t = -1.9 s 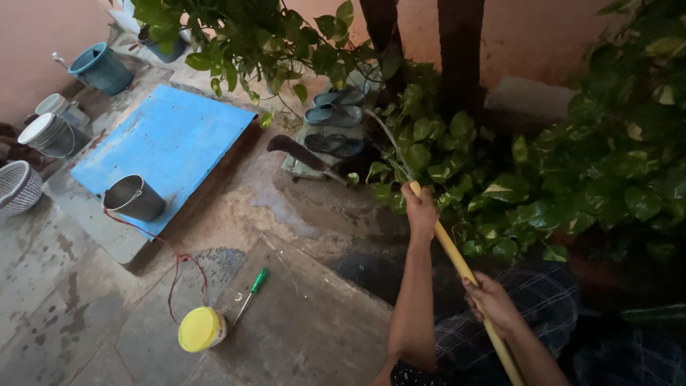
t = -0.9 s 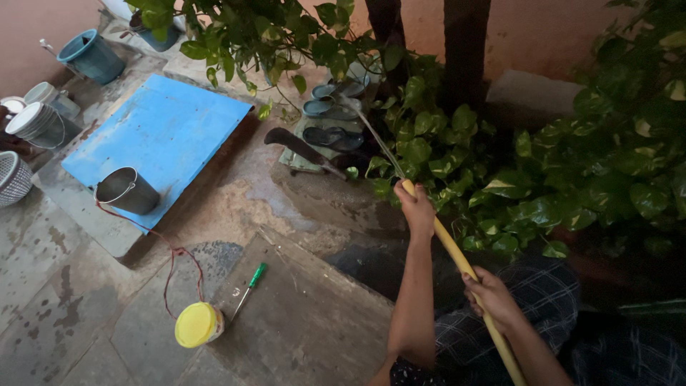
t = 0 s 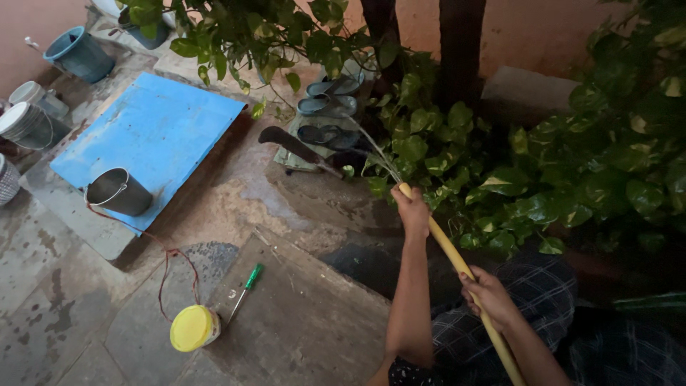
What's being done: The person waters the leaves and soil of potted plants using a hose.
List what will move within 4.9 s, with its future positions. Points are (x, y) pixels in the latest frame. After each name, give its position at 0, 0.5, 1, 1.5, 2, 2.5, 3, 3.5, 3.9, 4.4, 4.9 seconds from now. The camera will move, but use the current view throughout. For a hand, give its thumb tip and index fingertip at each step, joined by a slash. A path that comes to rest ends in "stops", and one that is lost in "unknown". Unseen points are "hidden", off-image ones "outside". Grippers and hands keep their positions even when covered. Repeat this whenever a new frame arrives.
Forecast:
yellow garden hose: (460, 265) (464, 263) (463, 263) (463, 264) (474, 265) stops
left hand: (415, 188)/(406, 183) (417, 185)/(405, 178) (416, 183)/(401, 176) (415, 187)/(407, 182) (440, 178)/(429, 171) (434, 176)/(424, 169) (434, 168)/(420, 159) (432, 174)/(418, 164) (433, 177)/(419, 169) stops

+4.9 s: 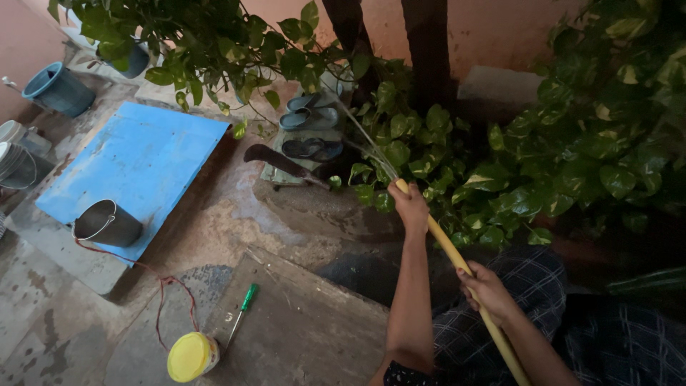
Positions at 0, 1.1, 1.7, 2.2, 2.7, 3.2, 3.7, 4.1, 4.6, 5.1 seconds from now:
yellow garden hose: (459, 264) (479, 266) (491, 262) (487, 281) (472, 290) (472, 292) (478, 293) (479, 292) (482, 300) (471, 296)
left hand: (413, 184)/(399, 178) (451, 179)/(446, 173) (459, 168)/(449, 161) (472, 182)/(462, 172) (493, 207)/(485, 191) (482, 202)/(474, 190) (527, 199)/(527, 193) (471, 188)/(471, 183) (507, 197)/(502, 194) (449, 202)/(447, 201)
right hand: (459, 269)/(453, 273) (472, 261)/(470, 268) (472, 212)/(481, 189) (474, 213)/(484, 200) (519, 230)/(512, 232) (515, 228)/(510, 229) (514, 225)/(505, 226) (516, 226)/(506, 228) (517, 228)/(508, 229) (513, 225)/(508, 223)

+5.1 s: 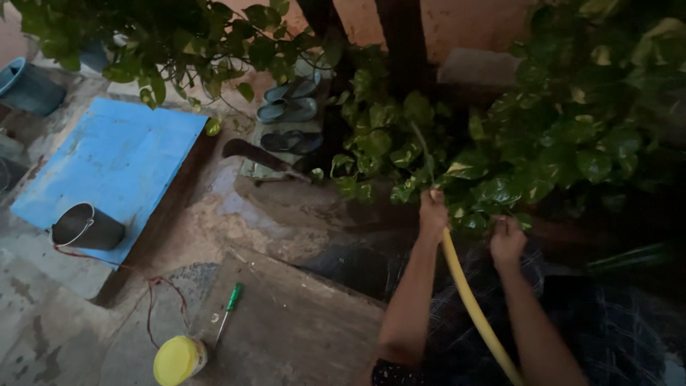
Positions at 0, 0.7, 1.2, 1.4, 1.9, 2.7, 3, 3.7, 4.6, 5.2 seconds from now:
yellow garden hose: (463, 287) (474, 278) (462, 264) (450, 246) (521, 229) (466, 211) (437, 248) (445, 278) (451, 290) (459, 294)
left hand: (438, 194)/(437, 192) (429, 179)/(432, 178) (401, 151)/(407, 153) (381, 116)/(385, 114) (428, 118)/(427, 114) (379, 117)/(370, 117) (434, 123)/(428, 113) (480, 176)/(477, 166) (485, 182)/(483, 169) (488, 181)/(485, 163)
right hand: (503, 214)/(498, 212) (504, 217)/(496, 219) (500, 219)/(493, 219) (497, 221)/(490, 221) (518, 245)/(515, 247) (456, 213)/(455, 219) (431, 255)/(440, 263) (428, 271)/(428, 262) (428, 271)/(427, 273) (436, 265)/(443, 260)

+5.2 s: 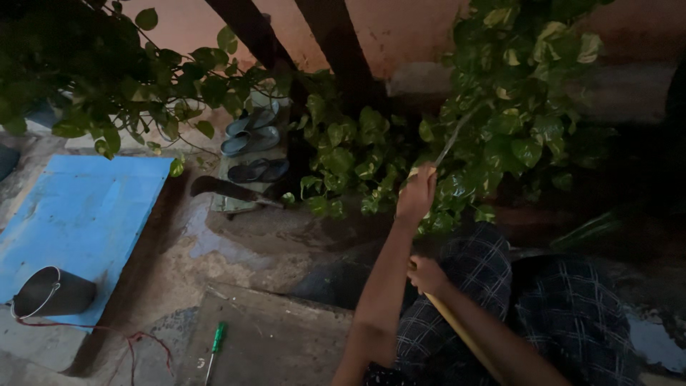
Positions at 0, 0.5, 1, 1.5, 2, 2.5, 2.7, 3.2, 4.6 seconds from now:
yellow garden hose: (426, 289) (425, 288) (413, 287) (442, 264) (485, 237) (448, 254) (438, 264) (429, 261) (409, 257)
left hand: (434, 178)/(428, 163) (433, 171)/(428, 159) (414, 169)/(410, 157) (425, 181)/(415, 171) (384, 207)/(386, 201) (408, 207)/(418, 200) (383, 205)/(392, 198) (376, 205)/(392, 201) (369, 188)/(356, 183)
right hand: (402, 266)/(409, 260) (404, 265)/(407, 261) (413, 201)/(415, 188) (424, 196)/(430, 183) (440, 152)/(446, 139) (403, 174)/(405, 162) (391, 199)/(392, 190) (380, 200)/(380, 192) (406, 266)/(405, 251)

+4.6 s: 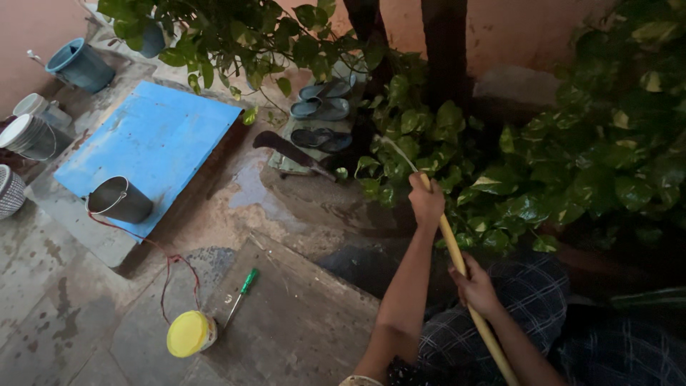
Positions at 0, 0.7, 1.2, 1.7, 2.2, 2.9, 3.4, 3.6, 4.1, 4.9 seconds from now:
left hand: (435, 181)/(422, 173) (443, 173)/(436, 167) (417, 180)/(418, 178) (422, 182)/(423, 179) (425, 179)/(425, 177) (429, 183)/(430, 181) (418, 187)/(422, 188) (433, 177)/(437, 175) (410, 194)/(413, 193) (408, 193)/(411, 193)
right hand: (452, 269)/(454, 254) (447, 268)/(446, 263) (446, 265)/(451, 280) (448, 265)/(450, 279) (447, 267)/(449, 277) (448, 269)/(449, 280) (446, 270)/(447, 281) (448, 268)/(445, 272) (444, 271)/(447, 284) (449, 268)/(450, 278)

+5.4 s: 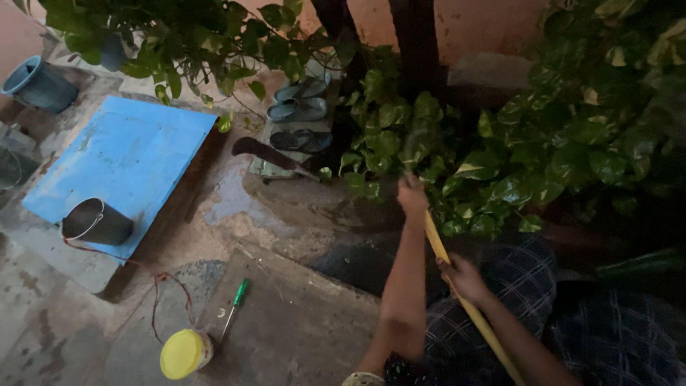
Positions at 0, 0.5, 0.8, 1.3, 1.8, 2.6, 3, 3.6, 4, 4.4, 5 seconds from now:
yellow garden hose: (444, 261) (439, 260) (440, 262) (437, 265) (441, 268) (453, 297) (442, 276) (438, 268) (430, 267) (436, 261) (434, 262)
left hand: (416, 176)/(407, 171) (409, 184)/(413, 185) (454, 174)/(453, 174) (446, 188)/(447, 189) (483, 175)/(482, 167) (500, 187)/(501, 185) (478, 177)/(476, 171) (443, 179)/(440, 177) (433, 184)/(432, 182) (402, 180)/(405, 179) (397, 184)/(400, 183)
right hand: (439, 258)/(442, 269) (434, 260)/(437, 271) (434, 264)/(440, 271) (434, 264)/(431, 264) (432, 262)/(435, 267) (435, 259)/(441, 238) (435, 263)/(437, 265) (431, 264)/(440, 275) (424, 266)/(428, 270) (431, 262)/(439, 272) (429, 265)/(437, 274)

